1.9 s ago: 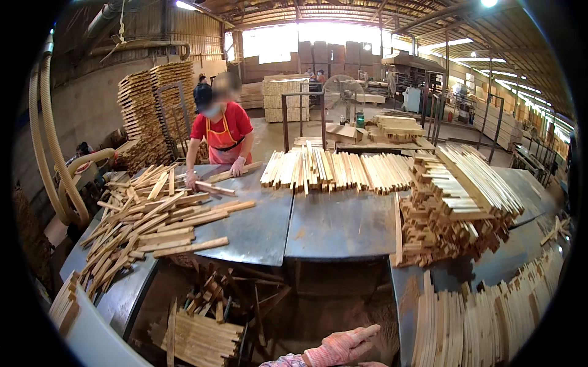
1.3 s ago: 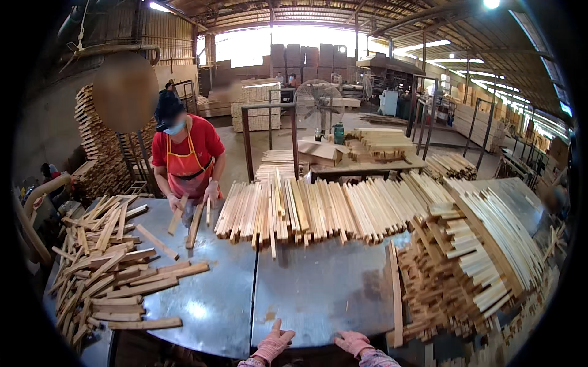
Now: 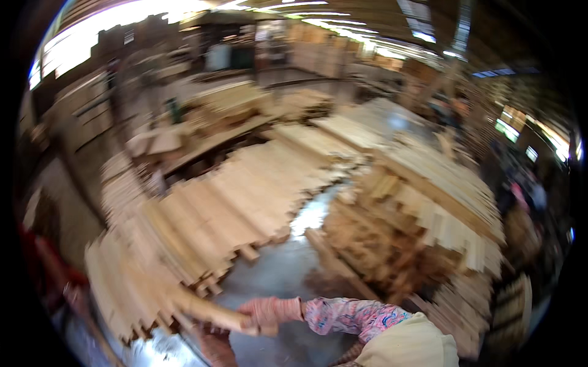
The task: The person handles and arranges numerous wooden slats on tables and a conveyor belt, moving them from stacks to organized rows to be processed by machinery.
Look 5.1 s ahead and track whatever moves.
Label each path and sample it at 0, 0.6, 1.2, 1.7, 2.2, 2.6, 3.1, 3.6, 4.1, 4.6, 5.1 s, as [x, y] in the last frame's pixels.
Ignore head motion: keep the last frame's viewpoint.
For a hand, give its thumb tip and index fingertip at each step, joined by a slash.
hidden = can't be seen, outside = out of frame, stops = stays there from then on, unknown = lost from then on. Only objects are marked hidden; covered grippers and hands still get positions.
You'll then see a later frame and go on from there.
single wooden slat: [219, 315] [457, 188] hidden hidden hidden hidden hidden hidden hidden hidden hidden
bundle of pale wooden slats: [170, 252] [170, 252] [170, 252] [159, 259] [162, 262] [159, 262] [217, 330] hidden hidden hidden hidden
left hand: [195, 325]/[201, 317] [401, 289]/[389, 271] [239, 345]/[209, 342] [179, 308]/[160, 301] [152, 273]/[136, 270] [164, 279]/[145, 274] [247, 355]/[232, 350] unknown
right hand: [244, 325]/[236, 317] [467, 226]/[470, 207] [406, 213]/[403, 193] [189, 260]/[193, 242] [173, 250]/[179, 245] [175, 257]/[185, 256] [264, 325]/[258, 318] outside unknown

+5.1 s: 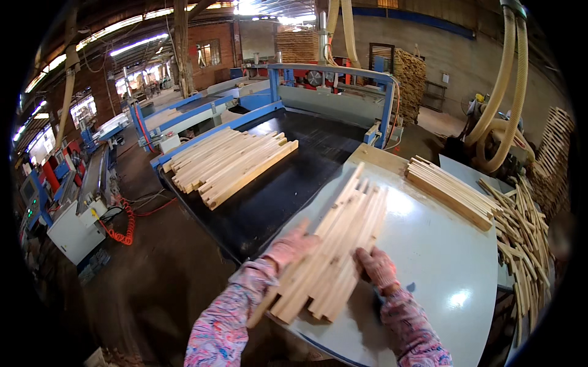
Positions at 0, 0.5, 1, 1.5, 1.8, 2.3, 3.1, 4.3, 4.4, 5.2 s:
bundle of pale wooden slats: [331, 252] [266, 188] [269, 181] stops
left hand: [319, 241]/[309, 224] [205, 230]/[203, 212] [256, 292]/[285, 282] unknown
right hand: [358, 251]/[366, 258] [280, 189]/[290, 198] [310, 272]/[315, 264] outside outside unknown

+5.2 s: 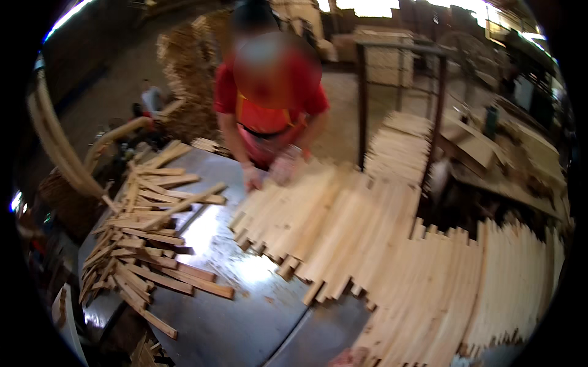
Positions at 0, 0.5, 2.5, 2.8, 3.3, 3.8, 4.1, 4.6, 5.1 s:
wide bundle of pale wooden slats: [427, 303] [401, 348] [196, 362] hidden hidden hidden hidden hidden hidden
left hand: [383, 356]/[380, 336] [335, 356]/[331, 334] unknown

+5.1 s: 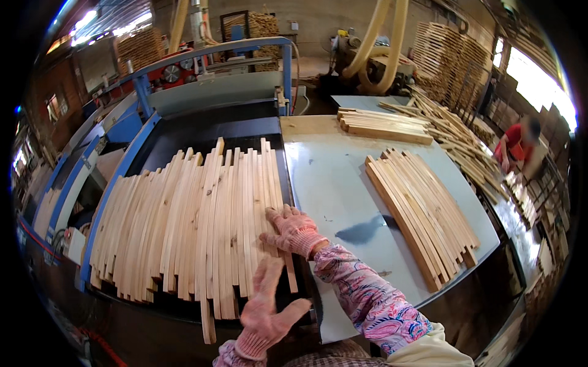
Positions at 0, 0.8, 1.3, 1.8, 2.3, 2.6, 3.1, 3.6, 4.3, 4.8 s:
wide bundle of pale wooden slats: [423, 213] [423, 213] [423, 213] [423, 213] [423, 213] [423, 213] [423, 213] [416, 215] [410, 234] [380, 249]
single wooden slat: hidden [315, 219] [285, 217] [277, 127] stops
left hand: [310, 305]/[280, 262] [295, 325]/[275, 295] [170, 326]/[154, 305] [85, 253]/[68, 245] [81, 250]/[68, 241] [86, 254]/[68, 237] outside/[288, 352] [400, 276]/[381, 256] [400, 272]/[375, 247] [360, 291]/[337, 263]
right hand: [264, 235]/[275, 208] [324, 218]/[319, 208] [291, 210]/[291, 197] [300, 214]/[299, 201] [366, 239]/[357, 228] [364, 254]/[349, 245] [345, 257]/[338, 252] [457, 212]/[463, 206] [444, 230]/[443, 229] [418, 238]/[415, 240]

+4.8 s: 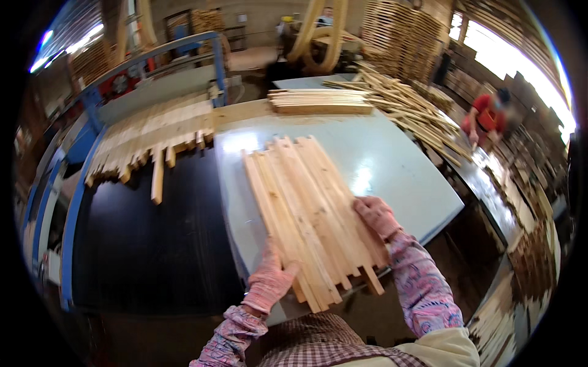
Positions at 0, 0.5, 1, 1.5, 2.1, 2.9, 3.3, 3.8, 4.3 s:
wide bundle of pale wooden slats: [311, 218] [334, 216] hidden hidden hidden hidden hidden hidden hidden
left hand: [295, 265]/[268, 238] [276, 263]/[257, 233] [481, 281]/[481, 268] [501, 248]/[502, 243] [509, 212]/[506, 211] [486, 184]/[481, 178] stops
right hand: [356, 204]/[356, 207] [439, 237]/[432, 243] [409, 342]/[404, 347] [446, 294]/[439, 302] [481, 256]/[478, 258] [502, 193]/[503, 198] [502, 186]/[507, 190] [501, 184]/[503, 183] [500, 182]/[503, 181]

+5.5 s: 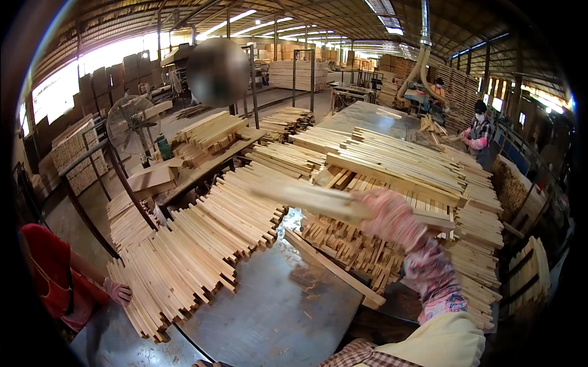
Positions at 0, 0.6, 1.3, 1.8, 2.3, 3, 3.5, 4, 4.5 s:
wide batch of pale wooden slats: [188, 257] [188, 257] [182, 275] [181, 275] [228, 317] [227, 321] [229, 320] [229, 320] [234, 316]
single wooden slat: hidden hidden hidden hidden hidden [207, 295] [208, 298] [272, 232] hidden
left hand: [217, 364]/[204, 364] outside [193, 319]/[173, 324] [192, 321]/[174, 319] [261, 364]/[236, 365] [248, 325]/[232, 321] [248, 326]/[233, 321] [259, 342]/[234, 333] [216, 361]/[201, 359]
right hand: [358, 225]/[351, 200] [399, 179]/[398, 157] [235, 290]/[233, 265] [234, 289]/[230, 266] [294, 314]/[290, 301] [172, 259]/[173, 260] [209, 310]/[200, 288] [303, 236]/[293, 221] [395, 193]/[395, 166]

